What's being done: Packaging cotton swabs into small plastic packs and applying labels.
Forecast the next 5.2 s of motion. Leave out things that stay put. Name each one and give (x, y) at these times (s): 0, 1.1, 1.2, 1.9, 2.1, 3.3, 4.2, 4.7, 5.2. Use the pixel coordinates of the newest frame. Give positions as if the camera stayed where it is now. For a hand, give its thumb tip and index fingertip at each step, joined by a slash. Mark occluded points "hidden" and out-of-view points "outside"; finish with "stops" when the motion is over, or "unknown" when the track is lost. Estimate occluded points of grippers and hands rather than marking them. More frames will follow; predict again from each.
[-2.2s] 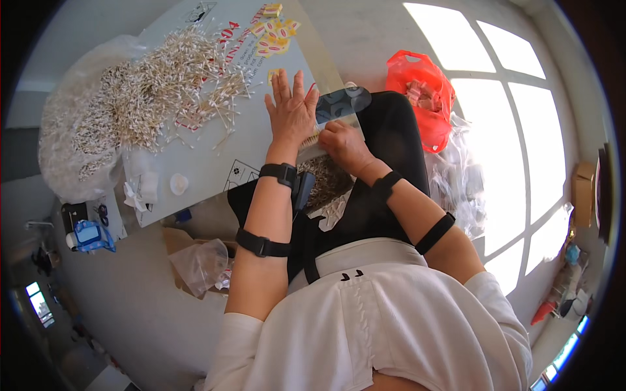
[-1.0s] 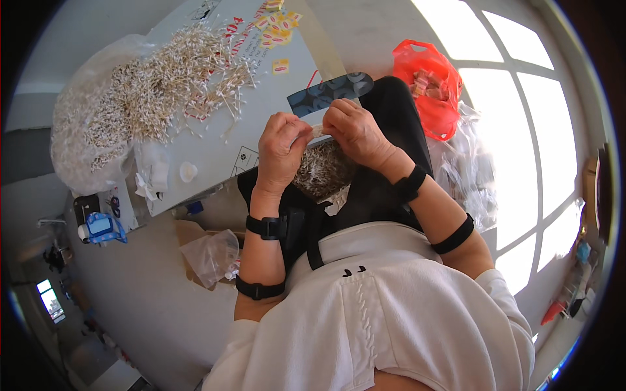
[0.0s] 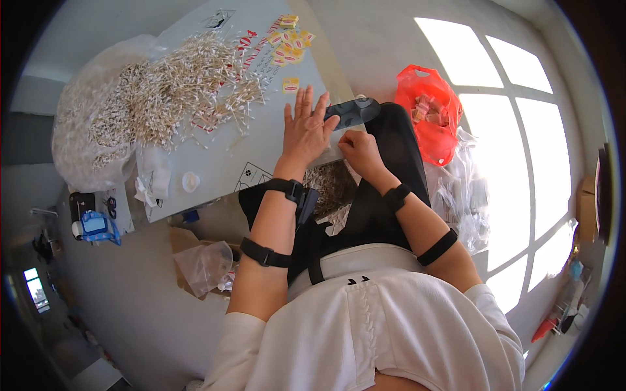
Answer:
filled cotton swab pack with yellow label: hidden (316, 142) (312, 139) (321, 163) (321, 177) (315, 175) (316, 170) (331, 168) (316, 171)
left hand: (333, 116)/(320, 95) (302, 137)/(288, 132) (307, 141)/(293, 140) (334, 174)/(318, 149) (336, 185)/(319, 161) (331, 182)/(320, 158) (326, 178)/(314, 166) (322, 184)/(332, 154) (330, 183)/(316, 158)
right hand: (341, 145)/(342, 144) (322, 147)/(333, 145) (313, 146)/(327, 142) (331, 170)/(326, 146) (332, 178)/(325, 157) (334, 172)/(322, 151) (324, 180)/(329, 164) (339, 145)/(334, 148) (328, 182)/(325, 158)

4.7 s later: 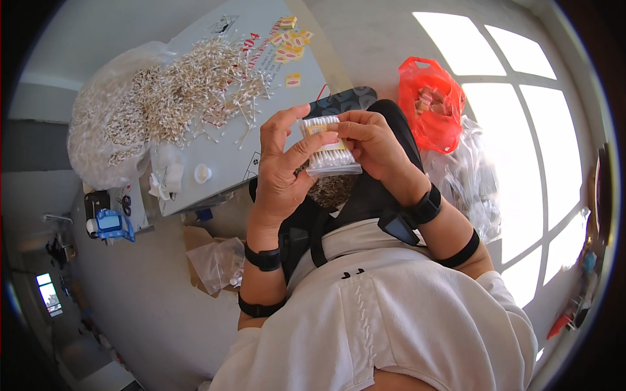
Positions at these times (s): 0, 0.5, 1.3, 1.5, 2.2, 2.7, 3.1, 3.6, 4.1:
filled cotton swab pack with yellow label: (327, 145) (311, 146) stops
left hand: (319, 161)/(324, 129) (324, 157)/(309, 134) (322, 161)/(311, 133) (312, 157)/(313, 128) (299, 152)/(307, 132) (299, 149)/(307, 129) (318, 155)/(303, 128) (320, 154)/(306, 133) (312, 152)/(294, 130)
right hand: (333, 124)/(329, 128) (323, 156)/(318, 133) (326, 154)/(324, 137) (326, 153)/(320, 132) (324, 155)/(320, 134) (317, 152)/(318, 130) (325, 152)/(320, 131) (328, 148)/(321, 135) (333, 143)/(328, 127)

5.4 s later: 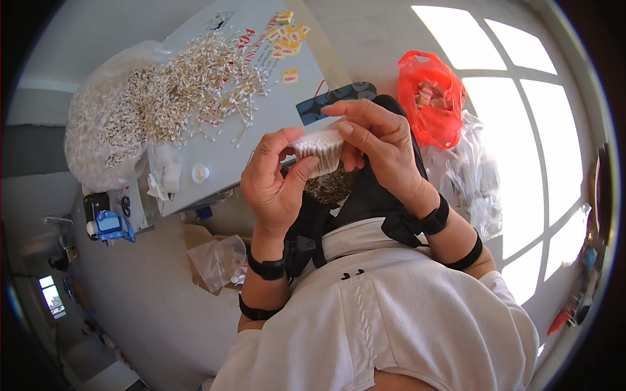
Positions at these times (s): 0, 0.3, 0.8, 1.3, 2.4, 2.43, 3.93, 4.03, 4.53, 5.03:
filled cotton swab pack with yellow label: (319, 148) (318, 151) (316, 157) (321, 150) (317, 150) (317, 150) (328, 148) (328, 146) (426, 83) hidden
left hand: (317, 159)/(300, 132) (311, 149)/(294, 124) (312, 145)/(294, 121) (295, 142)/(287, 120) (327, 161)/(317, 139) (328, 161)/(316, 140) (334, 155)/(325, 129) (335, 155)/(324, 127) (316, 152)/(303, 124) (314, 186)/(310, 171)
right hand: (344, 125)/(332, 117) (330, 157)/(320, 112) (325, 161)/(314, 127) (331, 147)/(319, 117) (333, 161)/(326, 141) (332, 161)/(325, 141) (340, 155)/(332, 135) (339, 154)/(332, 135) (418, 103)/(413, 106) (375, 127)/(369, 126)

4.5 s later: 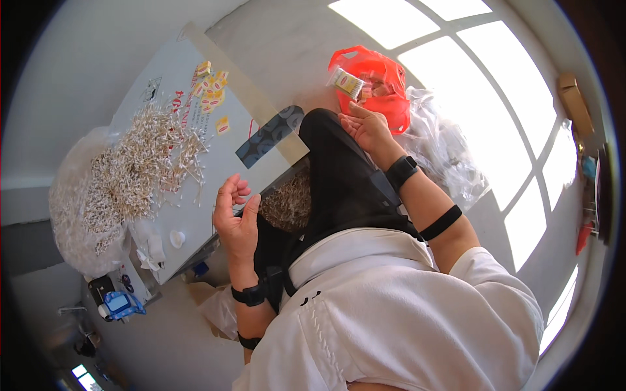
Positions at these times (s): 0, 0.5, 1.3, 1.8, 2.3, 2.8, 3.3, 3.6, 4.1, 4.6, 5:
empty small clear plastic bag: hidden hidden hidden hidden (251, 198) (254, 181) (249, 177) (258, 176) (250, 165) (279, 155) (284, 142)
left hand: (256, 195)/(237, 174) (271, 223)/(263, 210) (172, 247)/(166, 246) (165, 236)/(160, 238) (178, 234)/(178, 232) (183, 226)/(183, 227) (247, 184)/(248, 187) (256, 178)/(259, 185) (261, 167)/(258, 178) (284, 158)/(279, 164) (272, 153)/(274, 142)
right hand: (346, 105)/(342, 111) (305, 149)/(300, 150) (290, 171)/(289, 171) (241, 182)/(246, 193) (255, 187)/(250, 190) (260, 172)/(255, 174) (263, 165)/(257, 164) (267, 159)/(262, 158) (271, 139)/(273, 134) (280, 151)/(287, 157) (286, 160)/(294, 157)

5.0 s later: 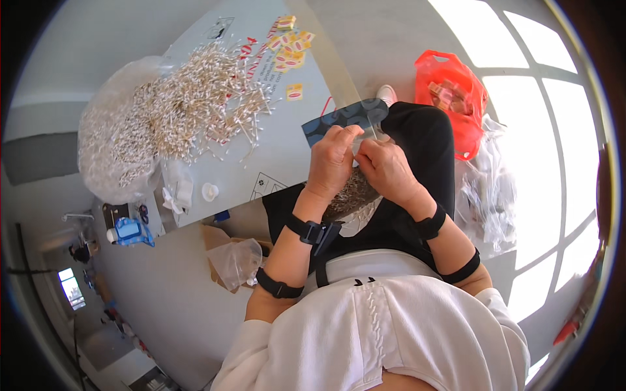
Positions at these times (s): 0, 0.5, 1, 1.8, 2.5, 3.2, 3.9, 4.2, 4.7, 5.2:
empty small clear plastic bag: (366, 139) (403, 95) (406, 104) (401, 106) (375, 112) (383, 113) stops
left hand: (347, 142)/(354, 133) (391, 91)/(390, 90) (384, 96)/(388, 92) (376, 97)/(383, 92) (351, 105)/(347, 103) (249, 152)/(244, 144) (280, 132)/(264, 135) (263, 130)/(253, 133) (259, 132)/(255, 129) (250, 130)/(246, 127)
right hand: (359, 156)/(369, 156) (399, 105)/(395, 106) (393, 109)/(389, 112) (388, 112)/(388, 115) (356, 129)/(366, 135) (322, 124)/(326, 122) (310, 144)/(306, 135) (310, 142)/(309, 137) stops

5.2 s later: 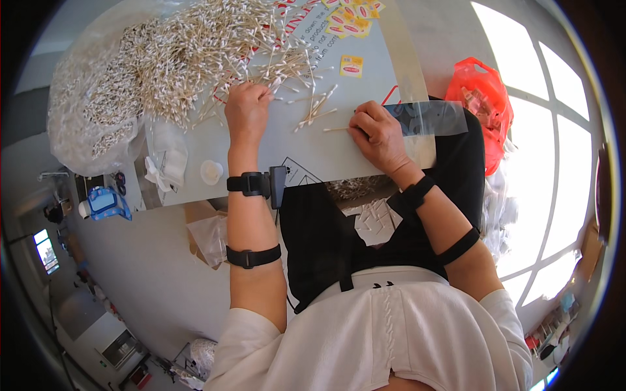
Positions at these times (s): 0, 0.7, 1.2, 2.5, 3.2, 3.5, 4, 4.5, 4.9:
small bunch of loose cotton swabs: (316, 108) (318, 105) (322, 103) (334, 117) (336, 120) (345, 115) (343, 115) (350, 114) (351, 115)
left hand: (271, 98)/(267, 93) (319, 136)/(311, 131) (317, 124)/(312, 118) (314, 120)/(306, 107) (315, 117)/(301, 102) (330, 106)/(322, 91) (338, 132)/(336, 118) (359, 133)/(342, 97) (358, 138)/(346, 101)
right hand: (355, 130)/(357, 126) (356, 129)/(357, 126) (355, 130)/(356, 129) (363, 121)/(363, 102) (359, 115)/(355, 98) (365, 107)/(362, 92) (367, 122)/(366, 121) (363, 117)/(369, 116) (364, 122)/(368, 120)

